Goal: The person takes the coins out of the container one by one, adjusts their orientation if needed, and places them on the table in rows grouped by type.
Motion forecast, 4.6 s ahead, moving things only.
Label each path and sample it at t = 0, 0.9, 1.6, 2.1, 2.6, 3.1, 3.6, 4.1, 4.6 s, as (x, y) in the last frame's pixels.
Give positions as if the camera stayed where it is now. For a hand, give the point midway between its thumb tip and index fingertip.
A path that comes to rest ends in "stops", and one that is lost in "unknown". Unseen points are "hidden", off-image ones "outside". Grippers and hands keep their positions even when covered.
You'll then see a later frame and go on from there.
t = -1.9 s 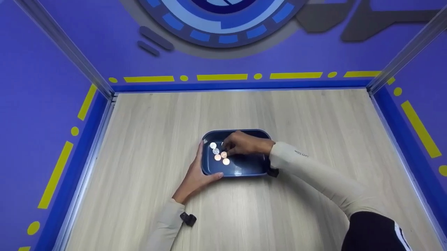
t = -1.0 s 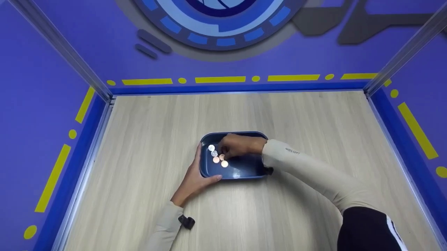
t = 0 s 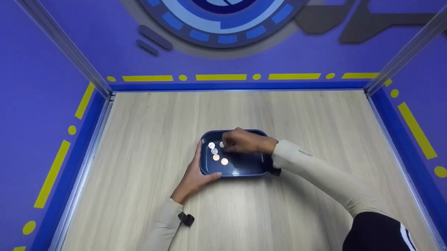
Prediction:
copper coin: hidden (256, 142) (261, 140) (265, 139) (276, 139) (281, 144) stops
right hand: (229, 152) (261, 144) (264, 144) (268, 142) (279, 141) (285, 145) (287, 145) stops

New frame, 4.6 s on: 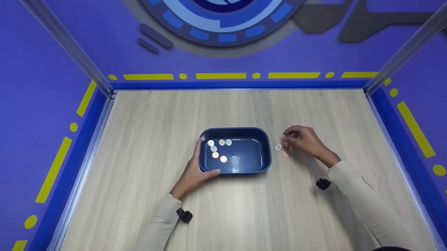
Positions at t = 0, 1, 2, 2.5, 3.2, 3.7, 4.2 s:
copper coin: (223, 159) (223, 159) (223, 159) (223, 159) (224, 160) (233, 154) (243, 147)
right hand: (286, 140) (262, 142) (236, 154) (229, 160) (227, 163) (231, 160) (246, 149)

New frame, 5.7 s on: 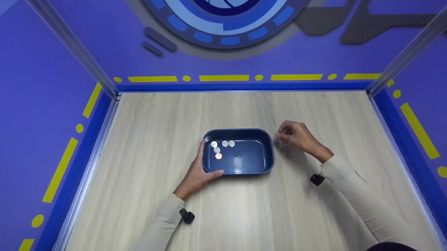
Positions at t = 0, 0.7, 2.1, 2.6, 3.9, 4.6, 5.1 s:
copper coin: (277, 136) (282, 136) stops
right hand: (280, 138) (286, 138) (288, 137) (277, 136) (248, 145) (236, 150) (229, 154)

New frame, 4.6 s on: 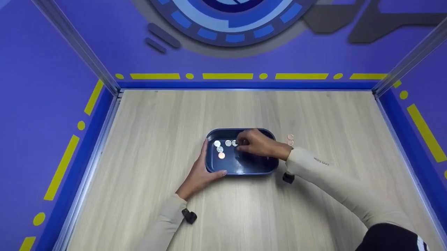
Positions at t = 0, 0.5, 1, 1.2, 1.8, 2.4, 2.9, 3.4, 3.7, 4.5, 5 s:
copper coin: (221, 155) (221, 155) (221, 155) (221, 155) (221, 155) (222, 156) (224, 157) hidden hidden (258, 147) (267, 146)
right hand: (240, 149) (232, 154) (228, 154) (227, 156) (225, 156) (224, 157) (226, 160) (231, 156) (240, 152) (260, 150) (270, 149)

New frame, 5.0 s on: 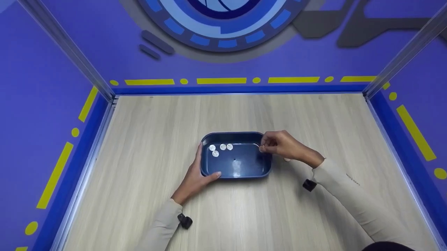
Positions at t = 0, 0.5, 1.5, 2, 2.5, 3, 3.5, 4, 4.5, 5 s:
copper coin: (261, 149) (265, 149) (279, 156) (285, 168) (288, 176) (289, 176) (288, 167) stops
right hand: (263, 152) (268, 152) (282, 159) (288, 170) (292, 177) (293, 177) (292, 169) stops

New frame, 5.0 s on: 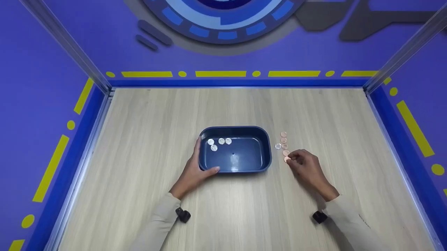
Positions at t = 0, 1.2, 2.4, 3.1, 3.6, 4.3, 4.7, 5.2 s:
right hand: (290, 161) (291, 158) (273, 147) (259, 146) (250, 143) (236, 144) (232, 146) (231, 150)

